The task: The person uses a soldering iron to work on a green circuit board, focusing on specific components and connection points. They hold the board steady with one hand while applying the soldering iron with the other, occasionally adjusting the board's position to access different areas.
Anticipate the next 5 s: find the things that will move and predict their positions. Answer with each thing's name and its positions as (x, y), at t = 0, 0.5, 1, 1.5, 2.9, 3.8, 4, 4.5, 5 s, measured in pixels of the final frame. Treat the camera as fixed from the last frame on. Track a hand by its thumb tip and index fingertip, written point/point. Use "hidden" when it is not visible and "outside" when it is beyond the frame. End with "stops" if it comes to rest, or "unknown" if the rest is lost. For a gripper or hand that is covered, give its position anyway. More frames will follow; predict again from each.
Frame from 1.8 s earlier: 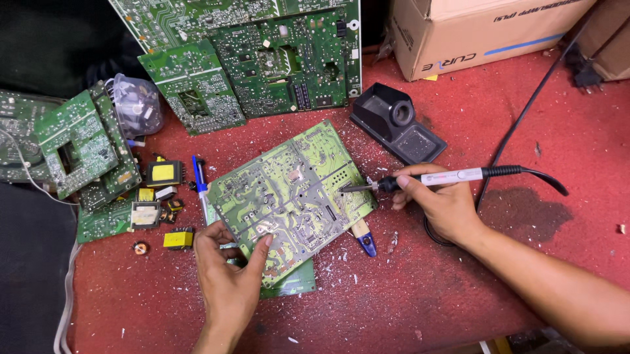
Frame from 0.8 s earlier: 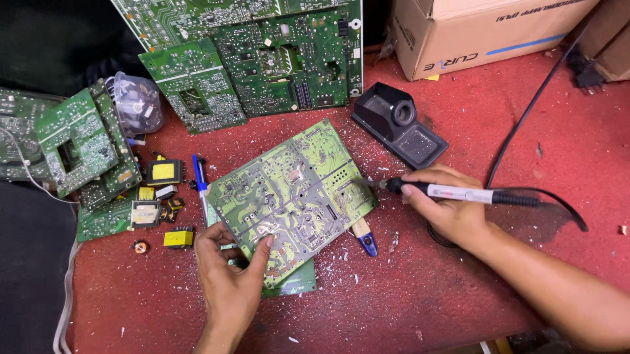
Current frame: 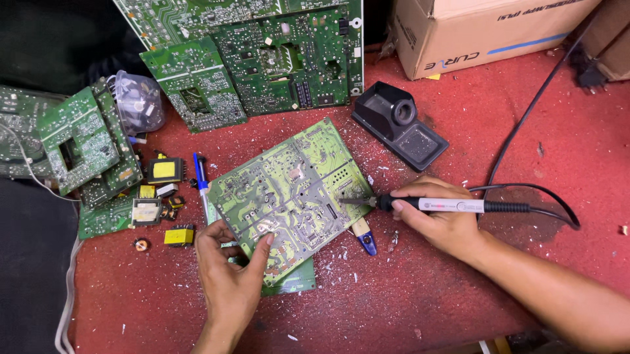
white and black soldering iron: (435, 205) (431, 207) (431, 208) (431, 210) (429, 213) (434, 199) (436, 194) (432, 196) (434, 191)

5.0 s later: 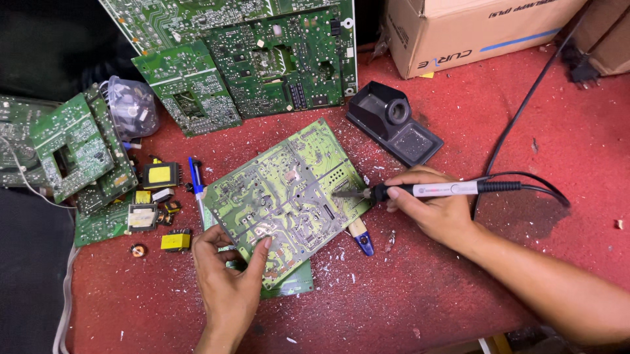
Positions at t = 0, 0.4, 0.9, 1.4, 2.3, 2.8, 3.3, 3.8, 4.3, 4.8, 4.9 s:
green circuit board with a black stripe: (287, 203) (288, 199) (269, 189) (280, 193) (281, 195) (273, 191) (287, 215) stops
white and black soldering iron: (429, 190) (432, 184) (424, 194) (431, 194) (428, 186) (433, 180) (424, 193) (423, 219) (427, 216) (427, 213) (432, 206)
left hand: (266, 243)/(225, 232) (266, 243)/(224, 232) (250, 245)/(201, 233) (257, 249)/(213, 242) (257, 247)/(213, 243) (257, 250)/(213, 237) (259, 256)/(224, 227) (267, 256)/(220, 228) (268, 254)/(213, 227) (268, 254)/(216, 226) (267, 255)/(218, 226)
right hand: (389, 191)/(386, 186) (391, 186)/(388, 180) (386, 202)/(388, 182) (391, 200)/(394, 184) (392, 193)/(393, 180) (396, 186)/(396, 174) (392, 198)/(388, 183) (385, 220)/(385, 207) (388, 215)/(389, 203) (389, 214)/(389, 202) (393, 208)/(393, 198)

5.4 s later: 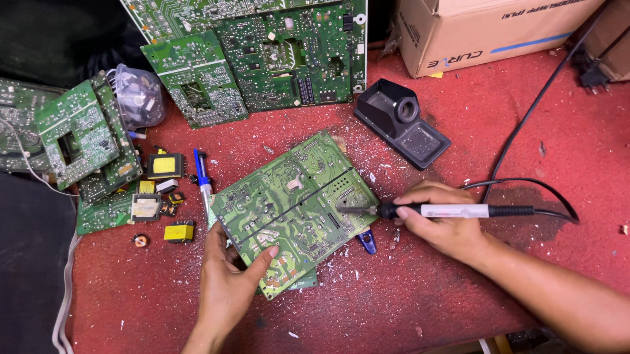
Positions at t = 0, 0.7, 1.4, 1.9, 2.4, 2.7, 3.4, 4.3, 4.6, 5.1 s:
white and black soldering iron: (437, 210) (434, 205) (435, 198) (436, 198) (439, 194) (437, 194) (436, 197) (433, 197) (432, 195) (437, 191)
right hand: (399, 209)/(398, 199) (397, 205)/(396, 196) (399, 199)/(397, 192) (399, 198)/(397, 193) (402, 194)/(399, 190) stops

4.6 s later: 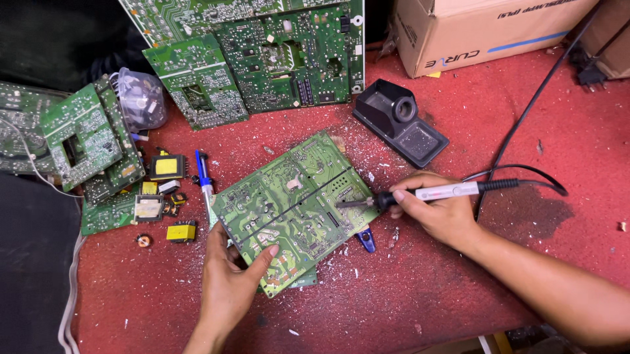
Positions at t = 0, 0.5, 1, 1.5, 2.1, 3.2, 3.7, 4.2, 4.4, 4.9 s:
white and black soldering iron: (429, 194) (434, 190) (434, 187) (429, 192) (431, 190) (433, 194) (436, 192) (440, 188) (437, 187) (437, 193)

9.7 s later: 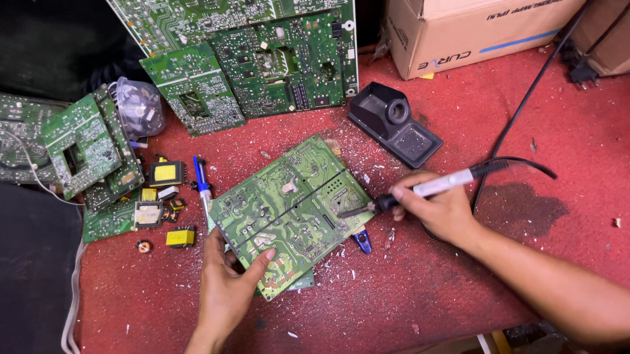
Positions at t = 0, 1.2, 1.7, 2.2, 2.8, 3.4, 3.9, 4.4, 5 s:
white and black soldering iron: (425, 189) (426, 184) (418, 189) (418, 193) (418, 194) (421, 197) (431, 227) (424, 222) (420, 226)
right hand: (397, 192)/(394, 190) (395, 187)/(392, 186) (389, 192)/(385, 188) (388, 195)/(383, 191) (388, 196)/(383, 191) (387, 200)/(384, 192) (393, 228)/(394, 215) (388, 224)/(387, 210) (382, 226)/(384, 214)

